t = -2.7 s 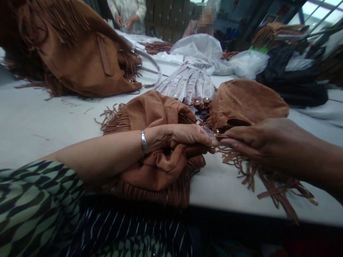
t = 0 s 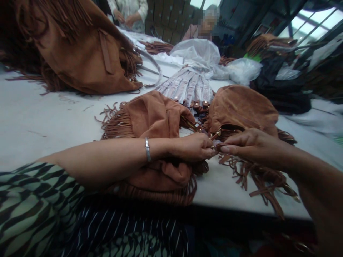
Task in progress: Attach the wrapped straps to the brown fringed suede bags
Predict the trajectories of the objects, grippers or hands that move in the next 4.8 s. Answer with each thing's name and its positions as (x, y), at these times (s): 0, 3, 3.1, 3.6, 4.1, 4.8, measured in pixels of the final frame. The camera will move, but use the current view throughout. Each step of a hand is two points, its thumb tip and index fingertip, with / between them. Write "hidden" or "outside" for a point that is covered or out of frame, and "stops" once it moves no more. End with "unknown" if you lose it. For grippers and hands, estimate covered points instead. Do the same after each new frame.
plastic-wrapped strap: (218, 144) (251, 158) (228, 147) (248, 157) (220, 150) (235, 151)
left hand: (216, 153)/(204, 155) (255, 191)/(227, 182) (242, 182)/(214, 174) (228, 187)/(215, 180) (230, 187)/(216, 181) (199, 186)/(207, 149)
right hand: (220, 150)/(228, 158) (240, 182)/(237, 182) (236, 165)/(235, 167) (248, 177)/(240, 177) (227, 174)/(225, 178) (254, 182)/(261, 186)

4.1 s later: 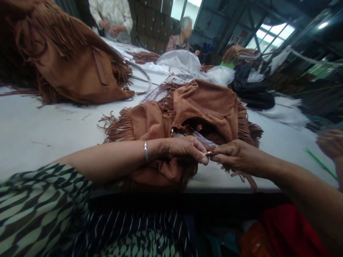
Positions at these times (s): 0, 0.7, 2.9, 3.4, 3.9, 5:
brown fringed suede bag: (147, 139) (147, 140) (112, 97) (78, 54) (47, 16) (47, 16)
plastic-wrapped strap: (205, 141) (214, 139) (266, 139) hidden hidden hidden
brown fringed suede bag: (208, 111) (208, 111) (208, 111) (215, 114) (222, 118) (233, 122)
left hand: (211, 164)/(203, 163) (190, 168)/(195, 141) unknown
right hand: (211, 158)/(211, 163) (226, 158)/(234, 162) unknown

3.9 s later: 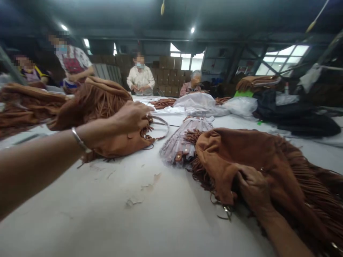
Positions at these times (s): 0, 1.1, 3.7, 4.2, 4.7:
brown fringed suede bag: (263, 171) (292, 188) outside (169, 230) (166, 216)
plastic-wrapped strap: hidden hidden hidden (205, 136) (196, 133)
left hand: (156, 128)/(161, 120) (227, 190)/(224, 161) (200, 169)/(199, 170) (184, 173)/(190, 159) (183, 172)/(188, 163)

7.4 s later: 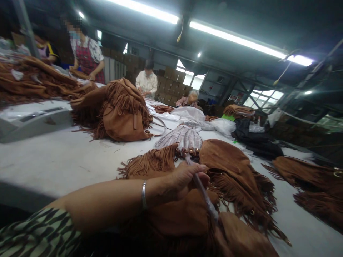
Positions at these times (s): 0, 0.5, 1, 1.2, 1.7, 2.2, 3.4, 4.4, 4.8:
brown fringed suede bag: (171, 203) (171, 203) (171, 203) (173, 199) (167, 184) (173, 179) (166, 200) stops
plastic-wrapped strap: (204, 191) (207, 210) (209, 206) (211, 203) (177, 170) (185, 165) (196, 195) stops
left hand: (204, 166)/(202, 170) (203, 175)/(211, 183) unknown

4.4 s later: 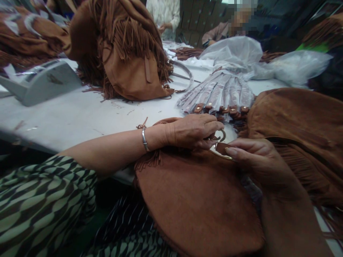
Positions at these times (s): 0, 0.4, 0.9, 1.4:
right hand: (226, 148)/(223, 154) (222, 146)/(218, 147) stops

